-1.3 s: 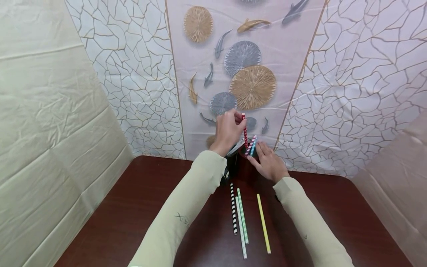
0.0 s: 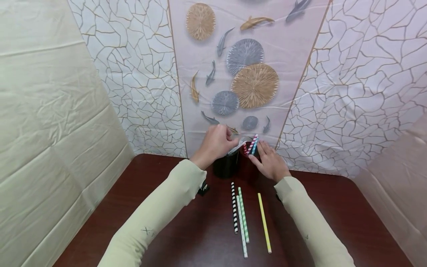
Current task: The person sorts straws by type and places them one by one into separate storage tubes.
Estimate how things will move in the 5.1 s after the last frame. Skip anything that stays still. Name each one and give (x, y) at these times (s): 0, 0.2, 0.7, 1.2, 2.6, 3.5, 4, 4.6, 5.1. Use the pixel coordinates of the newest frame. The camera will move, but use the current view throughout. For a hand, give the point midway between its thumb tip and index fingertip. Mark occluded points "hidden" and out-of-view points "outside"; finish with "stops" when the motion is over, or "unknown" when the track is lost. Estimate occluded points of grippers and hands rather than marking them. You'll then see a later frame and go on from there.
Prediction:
black and white striped straw: (234, 208) (234, 208) (234, 208) (234, 208) (233, 207) (228, 190) (231, 168) (242, 139) (249, 130)
left hand: (235, 141) (232, 151) (228, 175) (231, 185) (235, 186) (234, 168) (238, 145) (246, 120) (252, 114)

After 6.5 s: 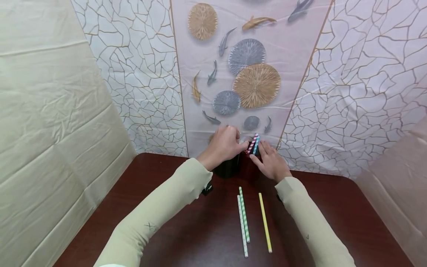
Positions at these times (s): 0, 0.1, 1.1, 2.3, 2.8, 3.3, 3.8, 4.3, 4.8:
pale white patterned straw: (242, 225) (242, 225) (242, 225) (242, 225) (238, 223) (238, 223) (234, 218) (226, 207) (225, 186)
left hand: (244, 143) (241, 147) (236, 184) (242, 198) (241, 199) (241, 199) (237, 192) (230, 182) (227, 164)

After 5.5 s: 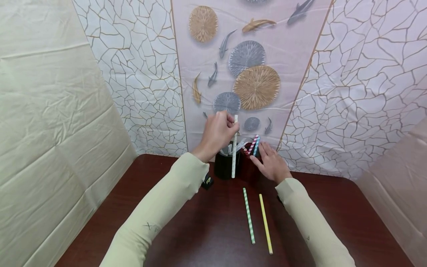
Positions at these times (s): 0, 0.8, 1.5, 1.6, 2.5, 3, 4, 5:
pale white patterned straw: (235, 147) (251, 129) (256, 146) stops
green and white striped straw: (249, 216) (249, 216) (249, 216) (249, 216) (249, 216) (249, 216) (248, 215) (244, 204)
left hand: (240, 124) (256, 110) (256, 122) (255, 123) (251, 158) (248, 180) (250, 194) (247, 186)

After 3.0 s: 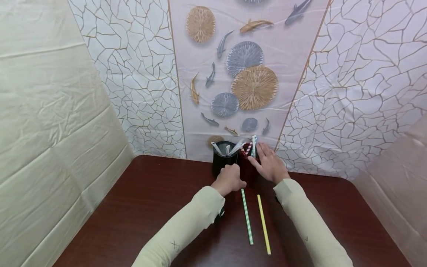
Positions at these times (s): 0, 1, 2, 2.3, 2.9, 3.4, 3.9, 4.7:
green and white striped straw: (247, 217) (246, 216) (242, 205) (241, 195) (240, 156) (247, 132) (249, 131) (250, 144)
left hand: (246, 181) (248, 195) (245, 187) (244, 176) (244, 140) (251, 118) (253, 116) (253, 128)

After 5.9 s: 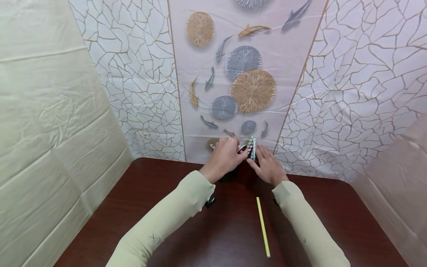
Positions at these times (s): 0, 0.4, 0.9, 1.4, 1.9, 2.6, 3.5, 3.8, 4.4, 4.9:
yellow straw: (263, 227) (263, 227) (263, 227) (263, 227) (263, 226) (264, 225) (262, 222) (258, 217) (247, 205) (244, 186)
left hand: (246, 151) (249, 174) (255, 193) (260, 209) (264, 206) (265, 206) (262, 201) (258, 198) (249, 187) (248, 167)

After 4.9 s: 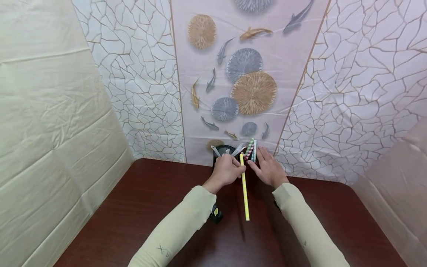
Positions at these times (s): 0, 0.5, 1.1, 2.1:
yellow straw: (244, 187) (246, 165) (249, 134) (254, 133)
left hand: (248, 169) (250, 147) (253, 118) (257, 119)

